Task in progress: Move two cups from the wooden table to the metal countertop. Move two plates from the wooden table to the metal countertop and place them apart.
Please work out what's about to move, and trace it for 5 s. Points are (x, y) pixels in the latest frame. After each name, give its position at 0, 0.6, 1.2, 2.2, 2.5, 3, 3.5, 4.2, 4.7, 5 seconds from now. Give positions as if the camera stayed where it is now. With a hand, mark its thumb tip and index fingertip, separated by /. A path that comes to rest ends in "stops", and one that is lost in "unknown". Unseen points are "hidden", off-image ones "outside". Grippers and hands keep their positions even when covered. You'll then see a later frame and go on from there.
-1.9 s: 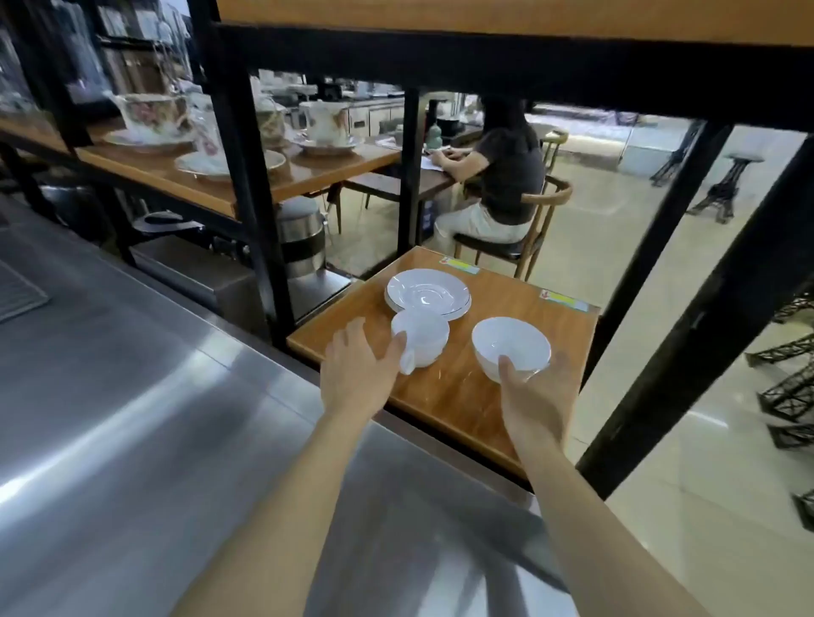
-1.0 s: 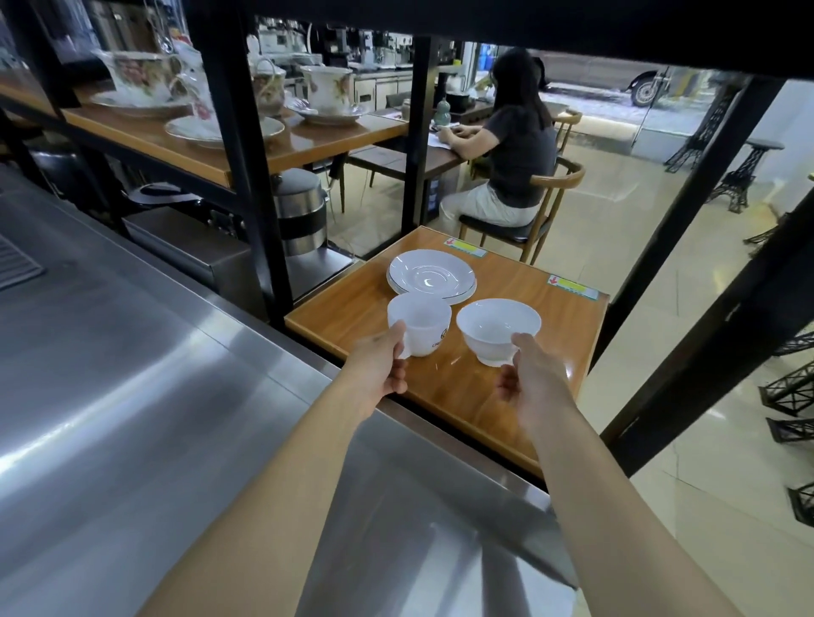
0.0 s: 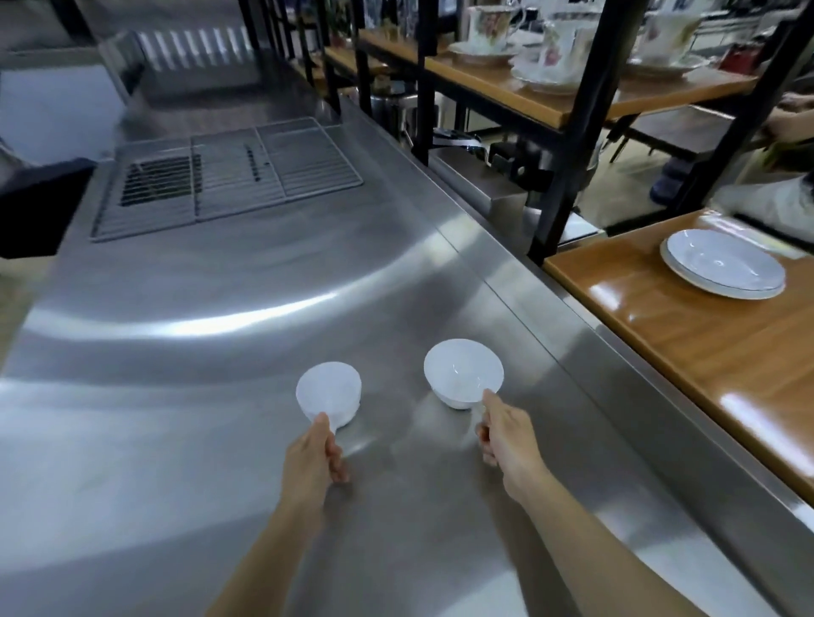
black-rimmed white saucer: (725, 260) (725, 260) (725, 260) (720, 266) (714, 267) (662, 283) (459, 465) (351, 567) (346, 559) (341, 560)
plain white plate: (720, 285) (720, 285) (720, 285) (699, 307) (692, 308) (632, 343) (459, 513) (380, 604) (376, 538) (376, 538)
left hand: (324, 413)/(334, 447) (270, 404)/(264, 434) (652, 245)/(619, 249) (685, 236)/(673, 245) (667, 261)/(664, 259) (591, 284)/(586, 278) (396, 468)/(385, 457) (303, 579)/(296, 571) (301, 548)/(277, 553) (294, 543)/(275, 552)
right hand: (484, 391)/(483, 420) (498, 379)/(485, 405) (716, 246)/(701, 268) (764, 280)/(763, 289) (764, 283)/(768, 293) (712, 294)/(717, 306) (516, 436)/(524, 451) (414, 519)/(425, 530) (410, 510)/(431, 514) (407, 505)/(427, 518)

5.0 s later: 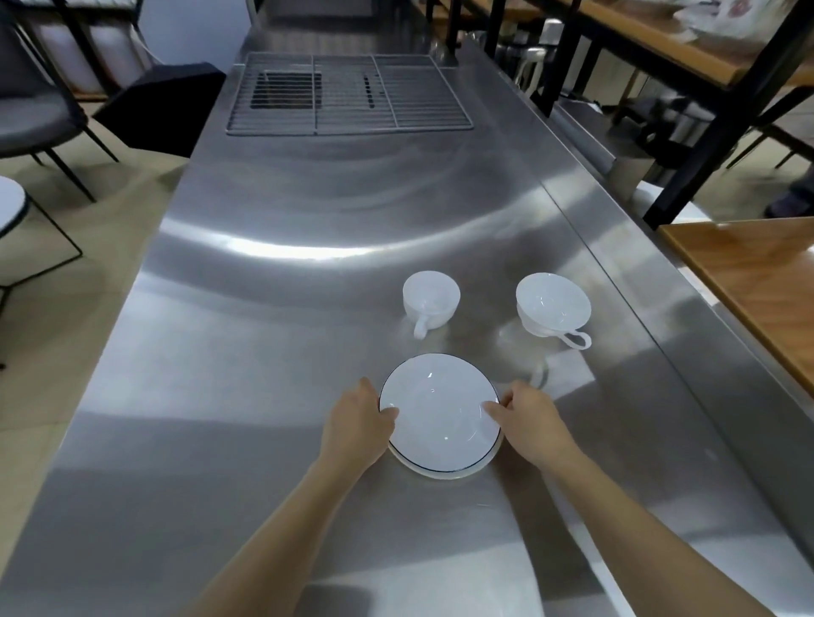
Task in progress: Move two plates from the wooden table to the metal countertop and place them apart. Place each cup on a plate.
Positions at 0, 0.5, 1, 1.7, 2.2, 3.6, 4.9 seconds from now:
small white cup: (431, 299) (431, 299) (431, 299) (431, 299) (421, 291) hidden (293, 386)
wide white teacup: (553, 305) (553, 305) (553, 305) (553, 305) (553, 305) (553, 305) (488, 320)
black-rimmed white saucer: (440, 412) (342, 359) (303, 405) stops
left hand: (387, 402)/(372, 404) (294, 364)/(280, 368) (254, 419)/(237, 426) (422, 323)/(391, 286) (431, 315)/(407, 281) (392, 328)/(336, 273) (490, 364)/(497, 316)
right hand: (486, 401)/(502, 414) (396, 345)/(410, 358) (352, 381)/(371, 375) (461, 301)/(455, 257) (415, 320)/(429, 277) (364, 339)/(364, 289) (475, 360)/(513, 279)

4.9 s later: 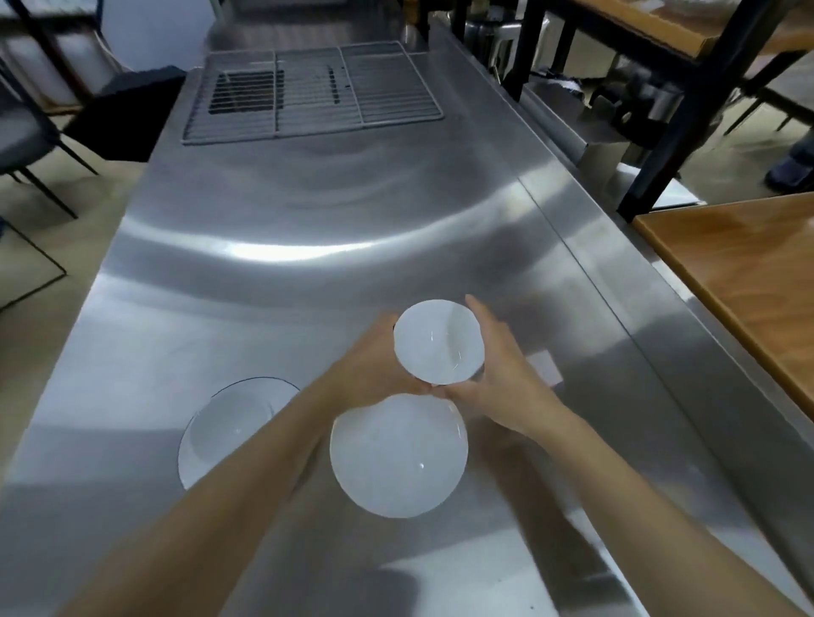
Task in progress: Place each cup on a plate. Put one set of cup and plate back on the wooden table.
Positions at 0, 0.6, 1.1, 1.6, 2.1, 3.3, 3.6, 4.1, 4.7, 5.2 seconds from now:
wide white teacup: (439, 342) (384, 430) (390, 429) (392, 429) (426, 413) outside outside outside outside outside
plain white plate: (398, 454) (398, 454) (398, 454) (402, 455) (430, 442) (801, 284) (806, 282) (802, 271) (810, 252) (810, 252)
left hand: (442, 391)/(445, 338) (391, 482)/(378, 432) (353, 456)/(327, 464) (373, 453)/(363, 472) (405, 434)/(390, 440) outside/(752, 230) outside/(763, 237) (812, 207)/(767, 229) (811, 169)/(760, 203) (520, 199)/(503, 205)
right hand: (423, 389)/(467, 293) (363, 487)/(400, 379) (436, 400)/(466, 373) (427, 403)/(434, 423) (467, 391)/(479, 405) outside outside outside outside (658, 204)/(673, 197)

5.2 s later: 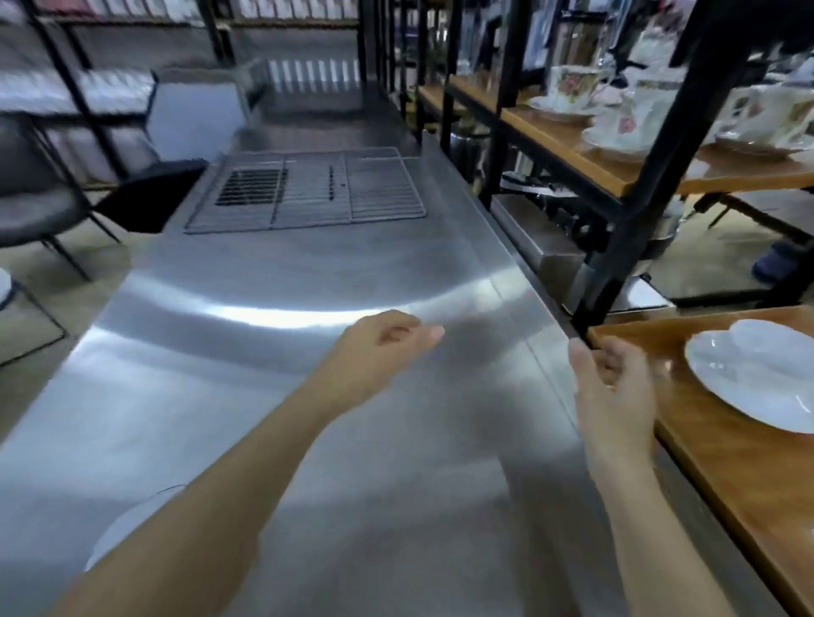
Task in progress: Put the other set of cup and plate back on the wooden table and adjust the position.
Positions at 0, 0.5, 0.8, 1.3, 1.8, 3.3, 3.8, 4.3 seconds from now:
small white cup: (133, 558) (133, 558) (133, 559) (228, 505) (593, 399) outside outside outside
black-rimmed white saucer: (134, 524) (134, 524) (131, 582) (221, 526) (583, 433) outside outside outside
left hand: (439, 330)/(431, 329) (91, 526)/(67, 526) (102, 568)/(114, 579) (197, 512)/(203, 512) (567, 385)/(553, 387) outside outside (741, 267)/(727, 309)
right hand: (575, 338)/(593, 329) (209, 509)/(262, 485) (166, 535)/(174, 552) (261, 494)/(280, 513) (636, 407)/(645, 425) outside outside outside

